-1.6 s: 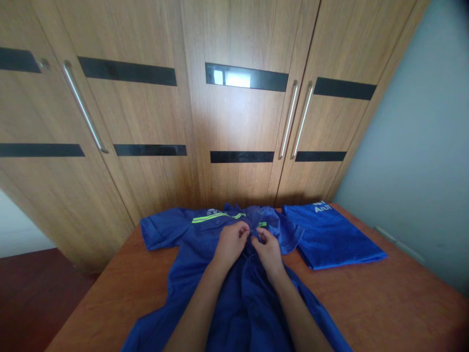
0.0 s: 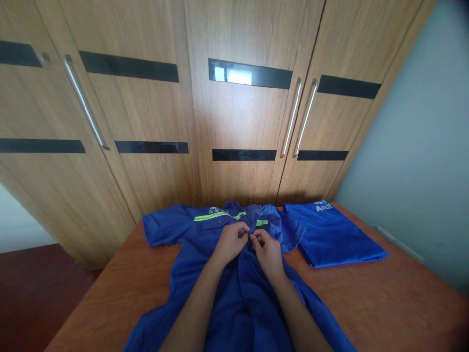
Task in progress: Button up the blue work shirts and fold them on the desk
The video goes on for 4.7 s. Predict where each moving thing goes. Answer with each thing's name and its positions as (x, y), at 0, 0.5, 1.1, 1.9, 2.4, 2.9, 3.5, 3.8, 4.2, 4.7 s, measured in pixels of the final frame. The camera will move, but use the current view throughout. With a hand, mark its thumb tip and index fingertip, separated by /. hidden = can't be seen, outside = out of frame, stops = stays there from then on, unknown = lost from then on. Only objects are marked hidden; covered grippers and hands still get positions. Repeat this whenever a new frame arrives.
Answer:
blue work shirt with reflective stripe: (243, 282) (243, 282) (247, 280) (249, 276) (249, 275) (250, 273) (248, 274) stops
left hand: (247, 236)/(252, 235) (246, 232)/(248, 233) (243, 244)/(251, 247) (251, 216)/(248, 213) (242, 204)/(240, 204) (252, 210)/(254, 208) (248, 218)/(250, 217) (249, 219)/(252, 218) stops
right hand: (252, 236)/(251, 238) (254, 234)/(254, 244) (257, 229)/(256, 229) (267, 221)/(265, 216) (271, 215)/(266, 210) (264, 216)/(262, 210) (258, 226)/(251, 218) (261, 224)/(255, 217) (258, 226)/(254, 218) (253, 230)/(254, 216)

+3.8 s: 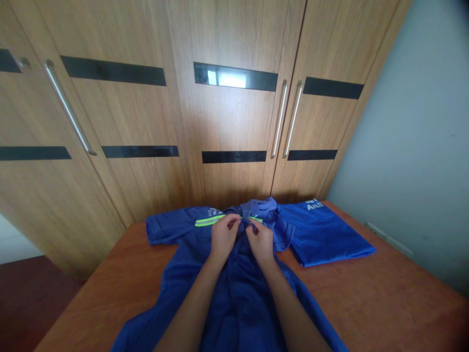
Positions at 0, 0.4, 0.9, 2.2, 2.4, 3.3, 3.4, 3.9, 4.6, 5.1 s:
left hand: (239, 221)/(242, 220) (239, 222)/(243, 220) (240, 222)/(245, 221) (242, 223)/(241, 220) (244, 226)/(243, 222) (247, 227)/(244, 226) (245, 228)/(243, 229) (245, 241)/(245, 245) (231, 217)/(235, 218) (228, 205)/(226, 204)
right hand: (251, 226)/(245, 219) (248, 228)/(244, 220) (243, 232)/(245, 218) (247, 227)/(243, 219) (248, 226)/(244, 224) (249, 223)/(247, 226) (249, 224)/(246, 229) (255, 210)/(254, 208) (256, 204)/(254, 201) (275, 211)/(268, 205)

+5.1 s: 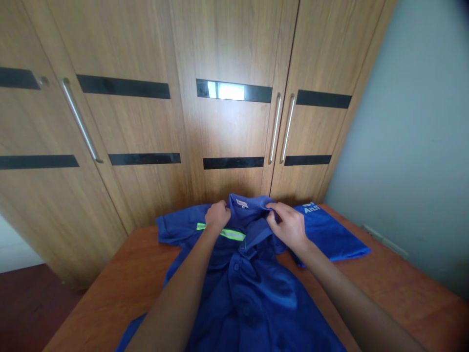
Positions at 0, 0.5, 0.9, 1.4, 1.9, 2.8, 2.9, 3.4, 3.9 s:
blue work shirt with reflective stripe: (237, 284) (236, 284) (236, 283) (230, 272) (232, 261) (231, 275) (231, 276) (231, 277) (233, 280)
left hand: (228, 208)/(227, 208) (235, 214)/(230, 210) (223, 206)/(224, 203) (180, 144)/(180, 142) (203, 174)/(204, 169) (168, 241)/(166, 252) (169, 241)/(169, 252) (171, 244)/(176, 240) (166, 235)/(178, 238)
right hand: (272, 213)/(266, 207) (270, 220)/(268, 220) (280, 228)/(279, 227) (273, 154)/(266, 152) (239, 174)/(238, 172) (279, 238)/(284, 246) (278, 239)/(284, 246) (289, 217)/(288, 217) (290, 222)/(294, 220)

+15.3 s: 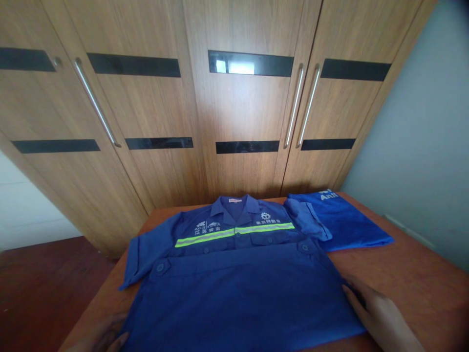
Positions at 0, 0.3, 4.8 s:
blue work shirt with reflective stripe: (236, 274) (236, 273) (224, 268)
right hand: (347, 290)/(340, 280) (312, 280)/(308, 260) (264, 221)/(268, 211)

